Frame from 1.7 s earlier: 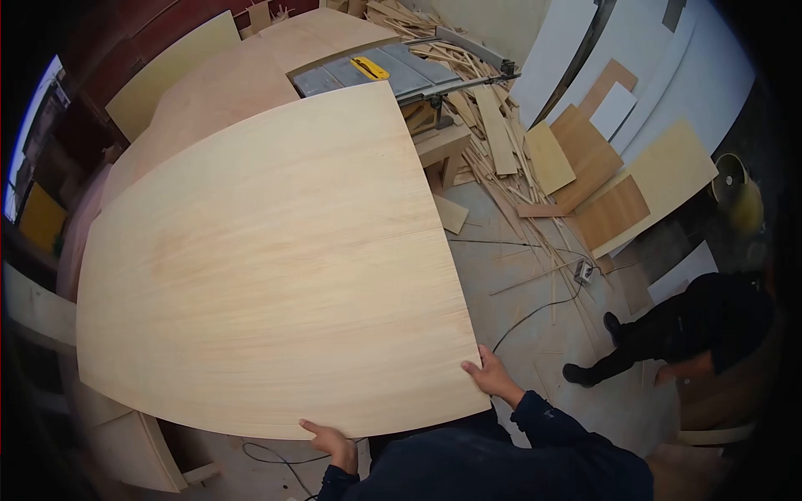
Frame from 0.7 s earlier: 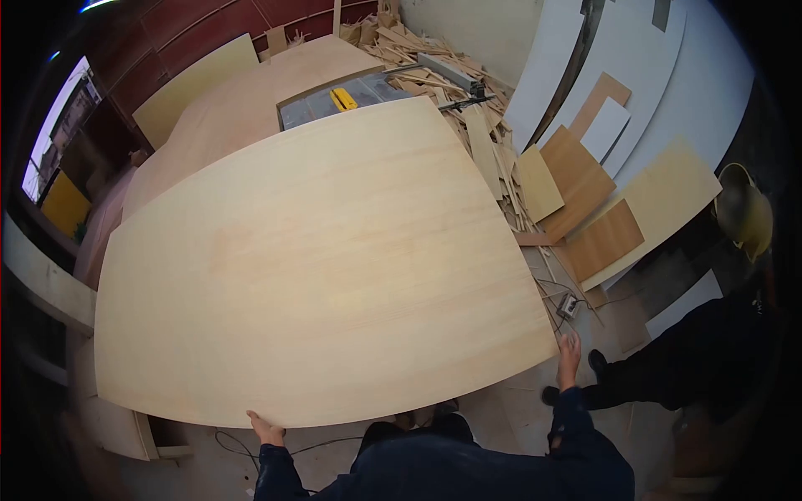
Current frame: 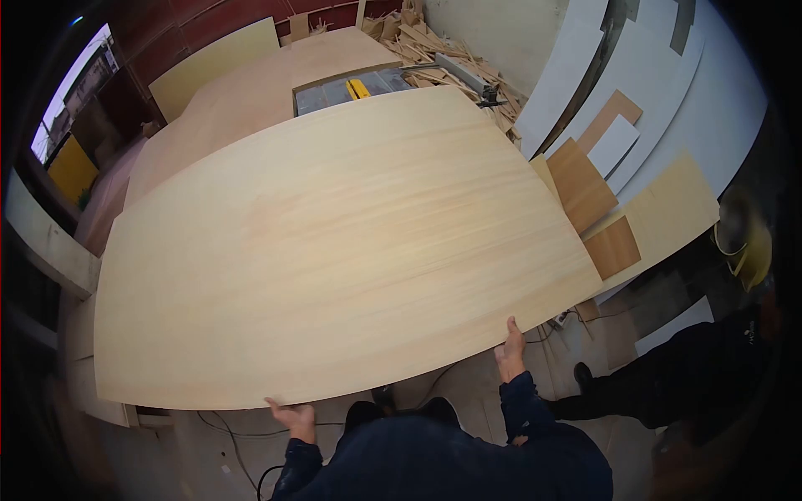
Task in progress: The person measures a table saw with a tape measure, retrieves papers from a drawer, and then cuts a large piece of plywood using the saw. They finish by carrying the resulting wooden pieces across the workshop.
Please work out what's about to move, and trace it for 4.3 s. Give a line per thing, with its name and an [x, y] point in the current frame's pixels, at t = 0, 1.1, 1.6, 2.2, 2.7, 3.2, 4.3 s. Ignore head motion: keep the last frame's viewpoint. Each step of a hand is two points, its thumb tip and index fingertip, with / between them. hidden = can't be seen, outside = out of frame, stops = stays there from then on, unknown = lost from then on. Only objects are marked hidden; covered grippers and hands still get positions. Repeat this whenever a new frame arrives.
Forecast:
large pale plywood sheet: [332, 238] [355, 225] [321, 235] [327, 242] [309, 243] [310, 235] [308, 216]
left hand: [263, 395]/[276, 382] [268, 385]/[282, 377] [204, 406]/[216, 396] [202, 398]/[213, 396] [200, 383]/[210, 383] [201, 381]/[212, 382] [198, 362]/[207, 365]
right hand: [510, 315]/[507, 311] [445, 333]/[446, 329] [430, 346]/[427, 344] [424, 351]/[428, 349] [421, 336]/[424, 336] [422, 333]/[424, 335] [411, 313]/[415, 315]

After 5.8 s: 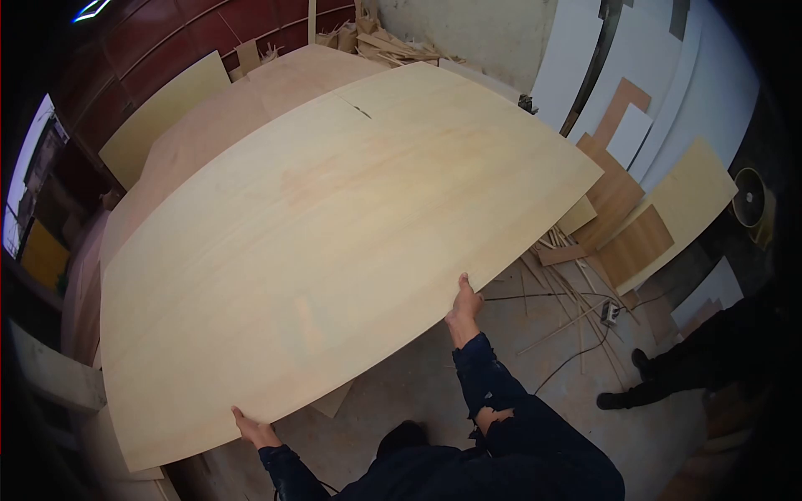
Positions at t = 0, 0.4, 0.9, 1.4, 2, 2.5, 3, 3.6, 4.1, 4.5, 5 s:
large pale plywood sheet: [332, 225] [318, 218] [323, 216] [319, 188] [293, 159] [272, 164] [317, 132] [315, 129] [315, 118] [304, 113] [306, 122]
left hand: [231, 406]/[241, 402] [230, 396]/[230, 410] [320, 388]/[283, 358] [308, 371]/[276, 342] [279, 303]/[255, 274] [276, 285]/[251, 258] [320, 258]/[290, 230] [319, 255]/[291, 228] [303, 230]/[279, 206] [295, 215]/[274, 192] [289, 203]/[270, 182]
right hand: [462, 274]/[465, 278] [451, 263]/[454, 268] [431, 287]/[456, 286] [410, 273]/[443, 274] [369, 216]/[403, 219] [365, 213]/[402, 208] [451, 164]/[453, 151] [449, 155]/[444, 138] [430, 139]/[425, 125] [417, 129]/[413, 117] unknown

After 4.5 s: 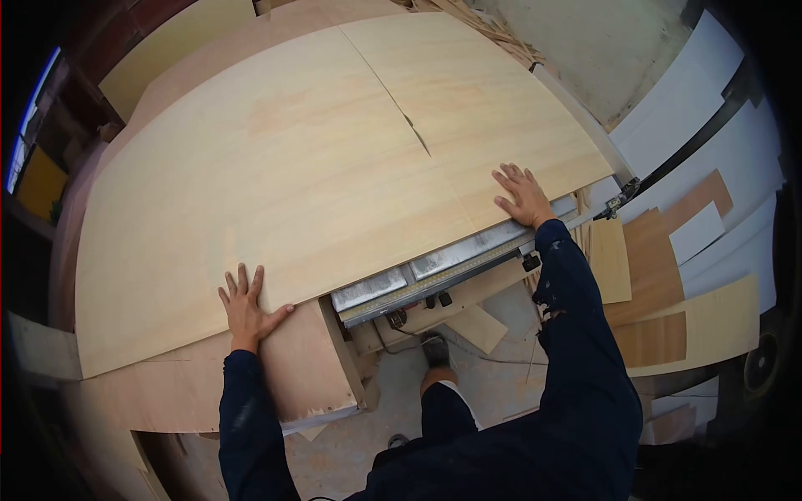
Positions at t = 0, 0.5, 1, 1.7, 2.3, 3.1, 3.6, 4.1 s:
large pale plywood sheet: [313, 150] [317, 143] [308, 136] [258, 158] [256, 150] [257, 159] [248, 173] [136, 191]
smaller pale plywood panel: hidden hidden hidden [440, 73] [445, 76] [426, 57] [369, 10] [248, 142]
left hand: [289, 309]/[258, 266] [283, 280]/[255, 240] [275, 252]/[250, 214] [269, 225]/[249, 191] [273, 220]/[246, 189] [273, 220]/[247, 190] [267, 224]/[241, 192] [163, 234]/[182, 215]

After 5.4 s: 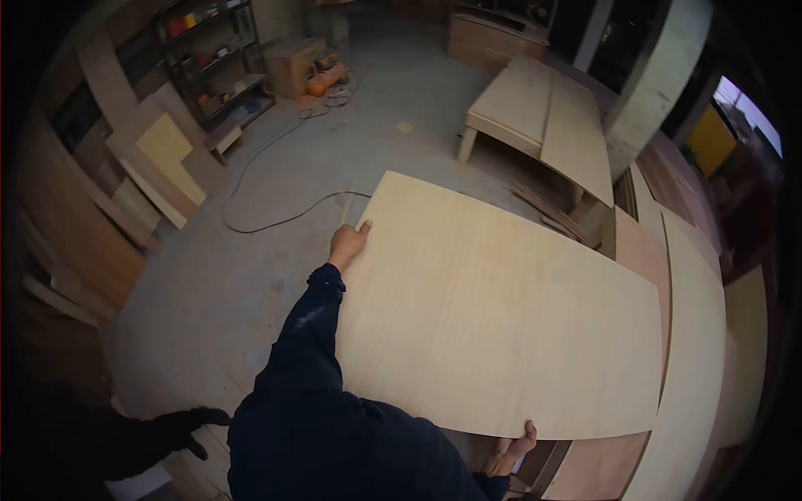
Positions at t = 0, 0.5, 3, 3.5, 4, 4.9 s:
smaller pale plywood panel: [501, 313] [282, 228] [124, 154] [144, 193] stops
left hand: [366, 211]/[349, 227] [196, 251]/[196, 271] [101, 140]/[97, 152] [207, 227]/[211, 237] [229, 202]/[237, 206] [284, 262]/[286, 261]
right hand: [531, 416]/[530, 397] [408, 275]/[395, 270] [157, 161]/[159, 158] [160, 165]/[163, 170] [171, 244]/[171, 252] [220, 410]/[225, 411]

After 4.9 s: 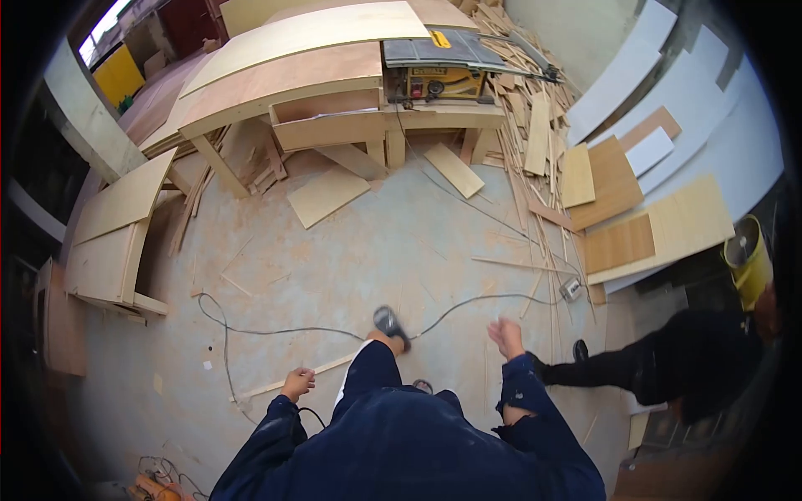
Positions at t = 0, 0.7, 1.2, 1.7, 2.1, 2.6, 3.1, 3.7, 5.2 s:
large pale plywood sheet: [301, 33] [301, 33] [301, 33] [301, 33] [301, 33] [335, 38] [319, 41] [297, 30] [246, 48]
left hand: [312, 370]/[312, 373] [312, 145]/[312, 148] [325, 78]/[319, 75] [336, 67]/[324, 63] [359, 49]/[351, 44] [359, 49]/[352, 46] [364, 45]/[357, 45] [334, 58]/[316, 62] [232, 102]/[216, 107]
right hand: [498, 324]/[496, 322] [430, 160]/[419, 170] [429, 97]/[416, 102] [393, 102]/[390, 108] [381, 20]/[384, 23] [408, 28]/[424, 28] [396, 33]/[413, 34] [343, 57]/[356, 54] [264, 83]/[259, 81]

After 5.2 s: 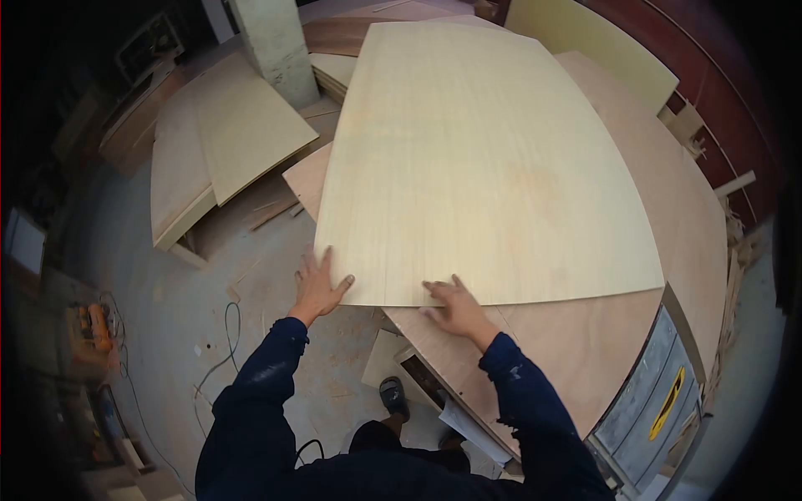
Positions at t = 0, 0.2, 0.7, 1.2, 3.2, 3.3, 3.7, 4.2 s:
large pale plywood sheet: [476, 157] [490, 171] [484, 167] [466, 194] hidden hidden [308, 347] [263, 351]
left hand: [350, 277]/[326, 247] [340, 252]/[307, 252] [325, 244]/[302, 260] [326, 246]/[303, 261] unknown
right hand: [424, 311]/[427, 284] [548, 267]/[557, 259] [622, 250]/[638, 250] [645, 247]/[657, 256] unknown

